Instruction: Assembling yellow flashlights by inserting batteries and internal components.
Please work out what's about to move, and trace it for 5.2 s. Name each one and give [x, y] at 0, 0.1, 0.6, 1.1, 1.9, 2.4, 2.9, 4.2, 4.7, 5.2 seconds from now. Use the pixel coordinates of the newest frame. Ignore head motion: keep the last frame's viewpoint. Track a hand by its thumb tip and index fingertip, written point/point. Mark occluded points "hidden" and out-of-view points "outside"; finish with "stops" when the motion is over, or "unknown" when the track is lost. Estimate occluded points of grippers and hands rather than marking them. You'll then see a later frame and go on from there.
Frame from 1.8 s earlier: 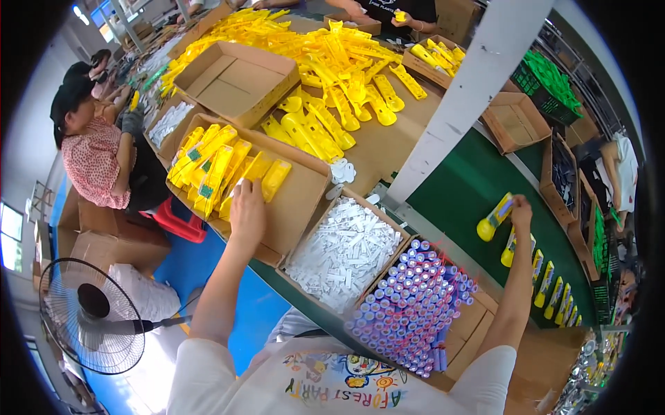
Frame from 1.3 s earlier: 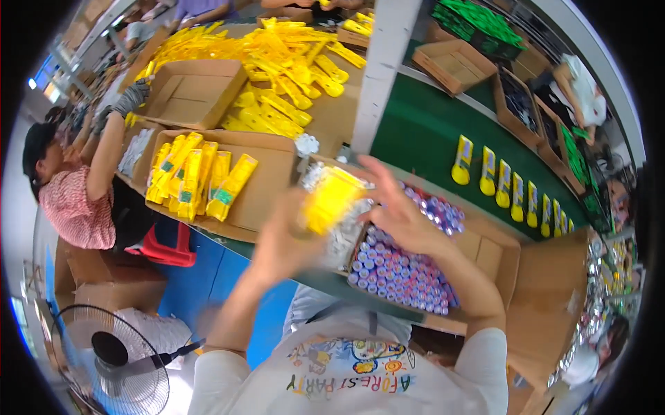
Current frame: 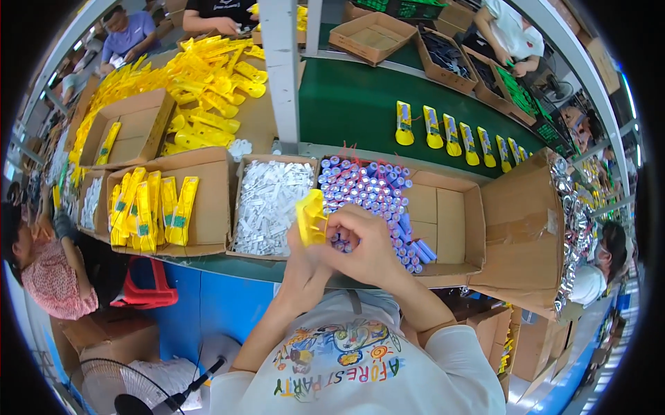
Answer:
yellow flashlight shell: [311, 218] [312, 217] [330, 221] [346, 246] [349, 238] [297, 241] [290, 247] [415, 128] stops
yellow flashlight shell: [183, 211] [183, 211] [183, 211] [183, 211] [183, 211] [183, 211] [183, 211] [265, 221] [305, 228] [341, 244]
purple battery: hidden hidden hidden [405, 231] [367, 240] [287, 231] [277, 235] hidden hidden hidden
left hand: [329, 253]/[312, 218] [324, 252]/[309, 214] [326, 242]/[325, 220] [350, 267]/[349, 237] [356, 260]/[343, 221] [307, 257]/[293, 223] [279, 252]/[276, 227] [268, 220]/[257, 199] [314, 243]/[304, 219] [350, 264]/[346, 233]
right hand: [322, 244]/[328, 232] [324, 239]/[332, 233] [337, 257]/[344, 253] [407, 225]/[406, 225] [366, 245]/[374, 237] [306, 227]/[301, 217] [296, 210]/[293, 204] [316, 213]/[296, 190] [324, 258]/[327, 251] [414, 237]/[415, 233]

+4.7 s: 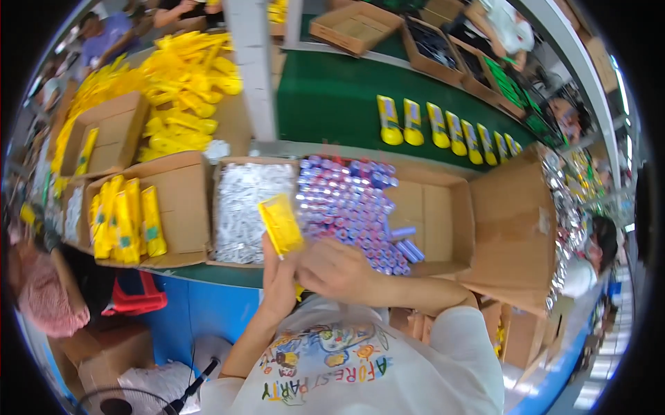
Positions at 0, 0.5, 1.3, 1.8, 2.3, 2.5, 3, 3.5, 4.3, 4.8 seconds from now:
yellow flashlight shell: [283, 230] [321, 245] [275, 238] [273, 236] [301, 229] [310, 236] [322, 241] [337, 253] [245, 259] [276, 265]
purple battery: [402, 232] [398, 221] [272, 240] hidden hidden hidden hidden hidden hidden hidden
purple battery: hidden hidden hidden [404, 251] [404, 251] [404, 251] [404, 251] [367, 262] [236, 251] [269, 253]
left hand: [291, 249]/[280, 224] [330, 268]/[325, 236] [295, 260]/[278, 230] [271, 247]/[272, 210] [296, 253]/[295, 219] [309, 257]/[312, 230] [327, 265]/[322, 237] [340, 279]/[338, 246] [255, 268]/[236, 243] [271, 267]/[274, 246]
right hand: [303, 264]/[305, 257] [397, 234]/[397, 229] [284, 244]/[295, 237] unknown

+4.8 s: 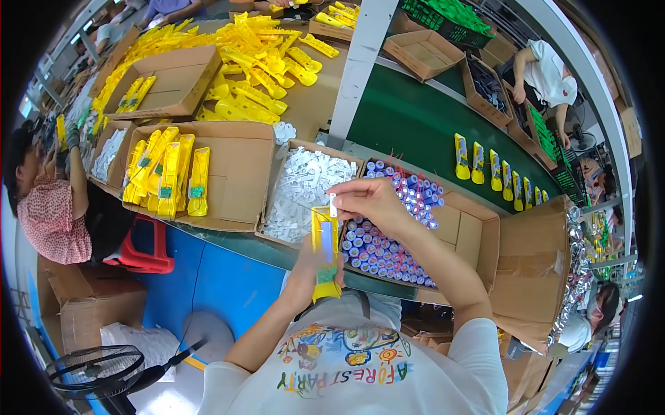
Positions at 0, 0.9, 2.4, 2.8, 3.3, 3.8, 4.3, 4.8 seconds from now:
yellow flashlight shell: [325, 252] [456, 151] [465, 157] stops
yellow flashlight shell: [199, 182] [204, 170] [374, 241] [330, 226] [295, 234] [308, 240] [328, 240] [335, 237]
purple battery: [326, 238] [458, 144] hidden hidden hidden hidden hidden hidden
purple battery: hidden hidden [396, 236] [333, 220] [291, 224] [303, 227] [326, 228] [334, 230]
left hand: [323, 252]/[328, 233] [201, 190]/[194, 175] [383, 262]/[381, 239] [345, 245]/[335, 221] [300, 237]/[295, 224] [312, 241]/[307, 225] [334, 246]/[330, 229] [343, 252]/[340, 226]
right hand: [335, 202]/[332, 200] [469, 126]/[468, 121] [403, 248]/[400, 253] [334, 242]/[349, 236] [325, 219]/[323, 214] [334, 206]/[325, 195] [331, 207]/[333, 196] [349, 202]/[348, 194]

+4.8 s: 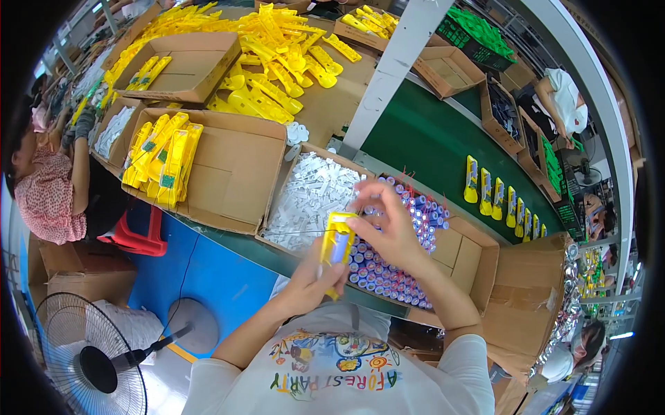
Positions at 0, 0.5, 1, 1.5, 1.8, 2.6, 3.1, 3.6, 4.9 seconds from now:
yellow flashlight shell: [337, 251] [457, 175] [471, 172] [490, 190] stops
yellow flashlight shell: hidden hidden hidden [270, 133] [355, 236] [386, 250] [398, 252] [396, 261] [371, 252]
purple battery: [339, 247] [461, 171] hidden hidden hidden hidden hidden hidden hidden
purple battery: hidden hidden hidden hidden hidden [434, 292] [434, 292] [409, 266] [380, 259]
left hand: [345, 271]/[345, 243] [150, 148]/[145, 149] [238, 162]/[226, 150] [247, 158]/[252, 135] [342, 231]/[349, 215] [372, 269]/[370, 239] [372, 269]/[377, 242] [376, 278]/[386, 248] [363, 272]/[370, 242]
right hand: [357, 221]/[358, 213] [471, 155]/[469, 151] [466, 188]/[466, 175] [410, 272]/[409, 257] [360, 269]/[354, 262] [379, 257]/[381, 247] [394, 276]/[400, 274] [411, 273]/[408, 271] [373, 269]/[382, 271]

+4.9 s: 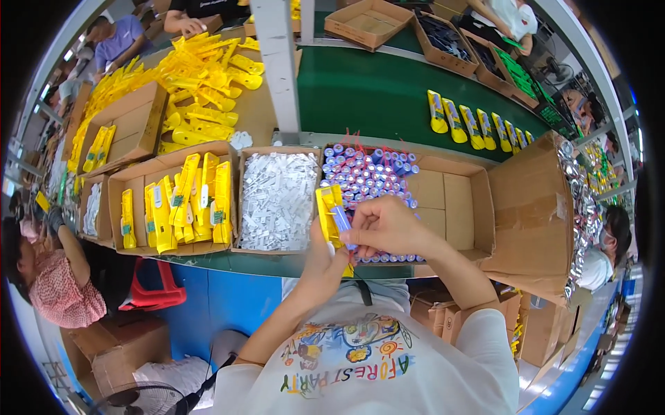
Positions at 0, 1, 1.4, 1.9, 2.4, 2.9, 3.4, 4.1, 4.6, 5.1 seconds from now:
yellow flashlight shell: [331, 223] [283, 237] [294, 237] [319, 228] [425, 116] [439, 114] stops
yellow flashlight shell: [184, 188] [184, 188] [184, 188] [184, 188] [172, 177] [292, 223] [327, 214] [354, 226] [328, 219] [313, 221]
purple battery: [344, 226] [281, 228] [294, 230] [320, 226] hidden hidden hidden hidden hidden hidden
purple battery: hidden hidden hidden hidden hidden hidden [424, 222] [419, 211] [349, 234] [307, 221]
left hand: [342, 245]/[335, 213] [294, 242]/[290, 227] [303, 244]/[299, 229] [323, 243]/[320, 217] [169, 204]/[159, 187] [297, 233]/[293, 202] [326, 234]/[321, 205] [358, 250]/[358, 221] [339, 243]/[328, 206] [327, 250]/[308, 213]
right hand: [343, 238]/[355, 237] [311, 206]/[307, 198] [307, 215]/[308, 200] [325, 178]/[320, 167] [405, 88]/[399, 79] [324, 221]/[321, 215] [336, 222]/[343, 211] [419, 235]/[421, 226] [353, 242]/[355, 232] [318, 237]/[327, 229]

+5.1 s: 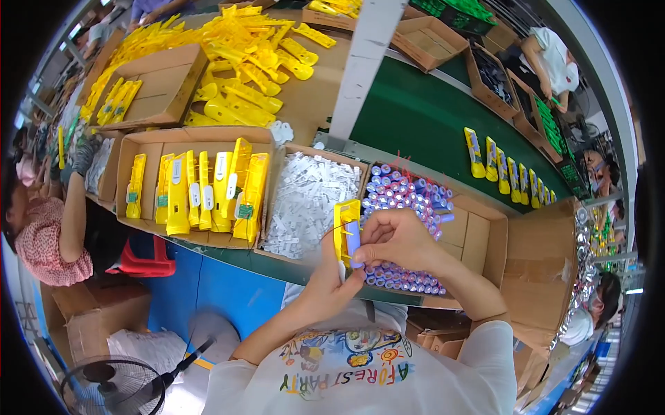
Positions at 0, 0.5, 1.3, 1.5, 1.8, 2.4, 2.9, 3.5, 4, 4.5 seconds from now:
yellow flashlight shell: [346, 237] [288, 245] [335, 241] [365, 246] [459, 145] [471, 154] stops
yellow flashlight shell: [238, 171] [238, 171] [238, 171] [238, 171] [239, 164] [316, 227] [347, 226] [382, 256] [327, 241] [300, 237]
purple battery: [353, 243] [280, 235] [338, 238] [369, 236] [463, 137] hidden hidden hidden hidden hidden
purple battery: hidden hidden hidden hidden hidden hidden hidden [421, 227] [326, 225] [295, 222]
small white plastic piece: hidden [319, 193] [331, 206] hidden hidden hidden hidden hidden hidden hidden
left hand: [354, 268]/[343, 227] [290, 243]/[287, 228] [346, 252]/[338, 229] [350, 253]/[349, 230] [232, 183]/[224, 171] [314, 236]/[323, 200] [352, 255]/[343, 213] [383, 273]/[383, 237] [331, 256]/[325, 217] [298, 244]/[294, 214]
right hand: [353, 256]/[361, 249] [326, 198]/[322, 191] [341, 206]/[363, 208] [381, 181]/[378, 175] [466, 116]/[463, 113] [350, 261]/[336, 258] [373, 264]/[379, 257] [435, 245]/[438, 232] [356, 253]/[335, 236] [330, 189]/[326, 183]

